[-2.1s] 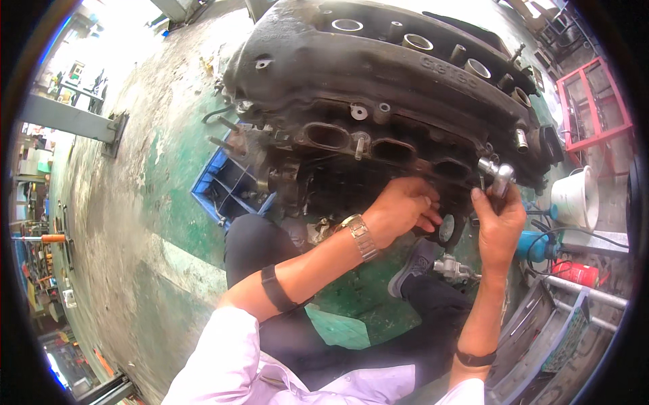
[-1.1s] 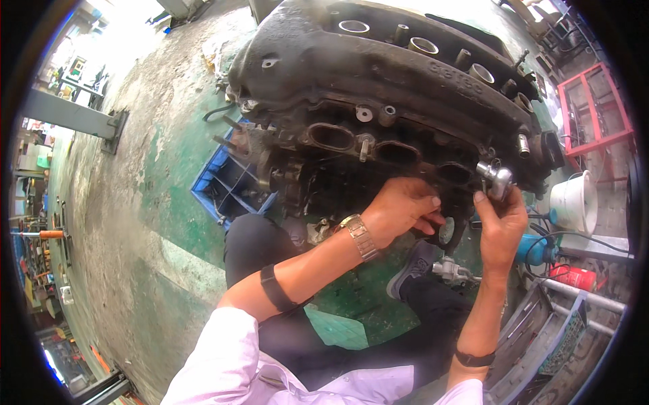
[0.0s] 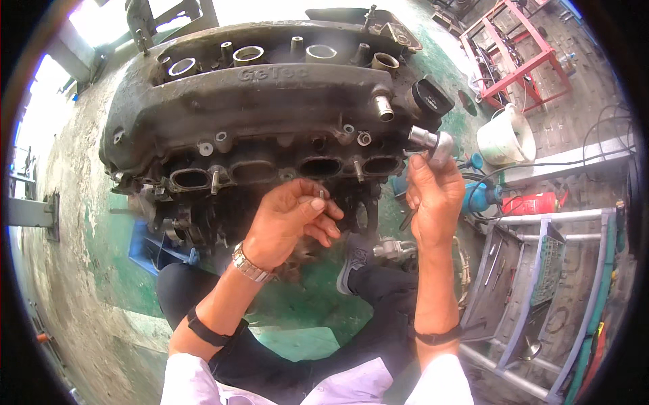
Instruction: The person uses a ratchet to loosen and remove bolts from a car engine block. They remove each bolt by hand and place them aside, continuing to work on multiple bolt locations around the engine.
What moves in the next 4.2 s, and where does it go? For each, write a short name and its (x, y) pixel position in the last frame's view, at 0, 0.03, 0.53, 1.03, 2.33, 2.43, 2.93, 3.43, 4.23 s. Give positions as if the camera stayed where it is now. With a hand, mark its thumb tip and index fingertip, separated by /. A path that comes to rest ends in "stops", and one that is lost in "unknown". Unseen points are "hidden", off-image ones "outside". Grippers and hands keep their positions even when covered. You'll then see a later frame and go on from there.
chrome ratchet wrench with socket: (440, 153) (440, 152) (434, 150) (431, 146) (427, 150) (427, 149) (410, 156) (390, 155) (397, 148)
short steel flange bolt: (321, 194) (322, 195) (324, 192) (320, 192) (319, 195) (319, 195) (318, 195) (300, 194) hidden
left hand: (320, 200)/(324, 198) (320, 200)/(323, 197) (320, 197)/(327, 193) (316, 192)/(331, 183) (307, 194)/(329, 194) (306, 194)/(328, 194) (314, 193)/(325, 192) (312, 198)/(323, 192) (309, 193)/(317, 195)
right hand: (415, 159)/(421, 165) (414, 158)/(421, 166) (409, 157)/(417, 160) (407, 154)/(413, 156) (405, 157)/(410, 159) (403, 159)/(410, 161) (394, 172)/(401, 160) (381, 170)/(389, 163) (386, 167)/(392, 144)

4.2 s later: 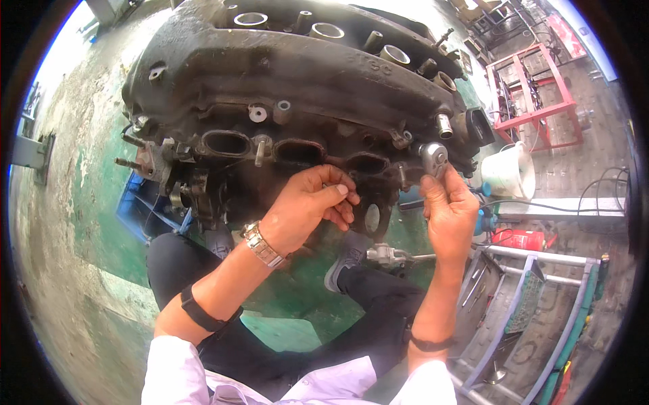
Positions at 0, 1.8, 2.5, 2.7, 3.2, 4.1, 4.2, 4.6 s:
chrome ratchet wrench with socket: (436, 163) (445, 163) (447, 155) (445, 157) (446, 159) (453, 158) (451, 159) (445, 160)
left hand: (346, 186)/(351, 190) (297, 165)/(299, 175) (265, 158)/(270, 168) (261, 153)/(267, 163) (259, 153)/(265, 163) (252, 149)/(257, 160) (257, 148)/(261, 160) (264, 151)/(270, 168)
right hand: (424, 178)/(430, 158) (446, 169)/(423, 184) (448, 164)/(449, 155) (445, 164)/(441, 173) (454, 156)/(436, 168) (453, 156)/(452, 175) (455, 155)/(442, 176) (449, 163)/(434, 180)

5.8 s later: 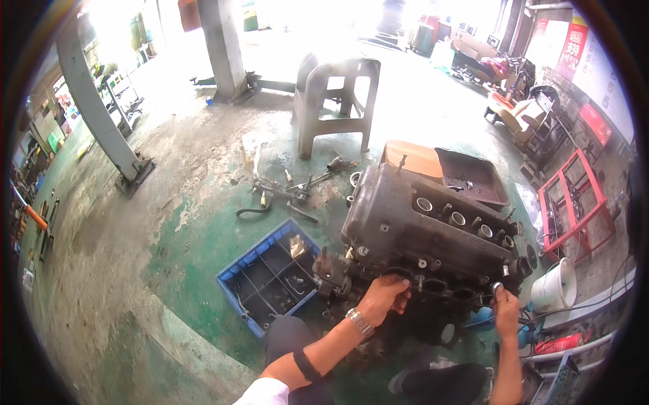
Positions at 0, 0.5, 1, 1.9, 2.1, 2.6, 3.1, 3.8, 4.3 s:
chrome ratchet wrench with socket: (498, 289) (500, 296) (502, 328) (464, 334) (466, 338) (469, 350) (463, 358) (457, 347) (461, 335)
left hand: (407, 281)/(408, 286) (402, 280)/(404, 285) (394, 275)/(395, 277) (370, 309)/(370, 308) (358, 326)/(358, 325) (344, 357)/(345, 362) (328, 366)/(329, 372) (328, 352)/(324, 353) (385, 321)/(381, 322)
right hand: (500, 285)/(494, 303) (506, 298)/(494, 309) (495, 329)/(492, 333) (458, 341)/(467, 341) (461, 342)/(470, 342) (464, 355)/(473, 351) (463, 362)/(471, 353) (458, 355)/(465, 350) (458, 341)/(464, 337)

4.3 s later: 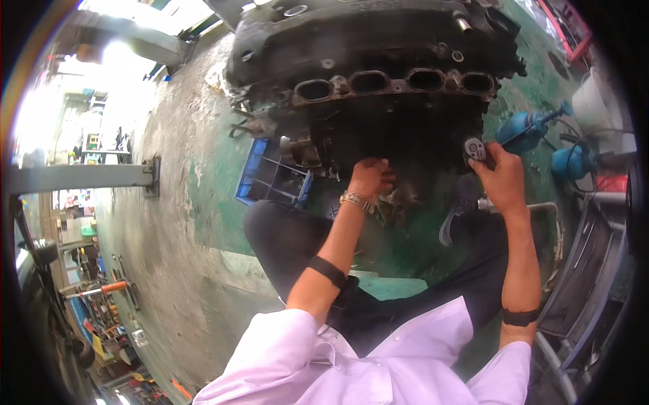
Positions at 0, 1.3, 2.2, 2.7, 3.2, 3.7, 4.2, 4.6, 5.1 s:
chrome ratchet wrench with socket: (476, 151) (479, 152) (493, 148) (490, 147) (488, 146) (489, 151) (484, 152) (482, 153) (479, 153)
left hand: (384, 160)/(386, 163) (306, 150)/(314, 154) (313, 146)/(319, 150) (306, 137)/(314, 140) (298, 130)/(309, 134) (300, 124)/(311, 133) (275, 126)/(300, 138) (278, 126)/(292, 133) (278, 127)/(298, 134)
right hand: (474, 161)/(483, 154) (480, 164)/(488, 155) (490, 158)/(499, 151) (488, 158)/(496, 150) (485, 156)/(493, 148) (486, 161)/(495, 152) (483, 163)/(491, 153) (479, 162)/(486, 152) (477, 164)/(485, 154)

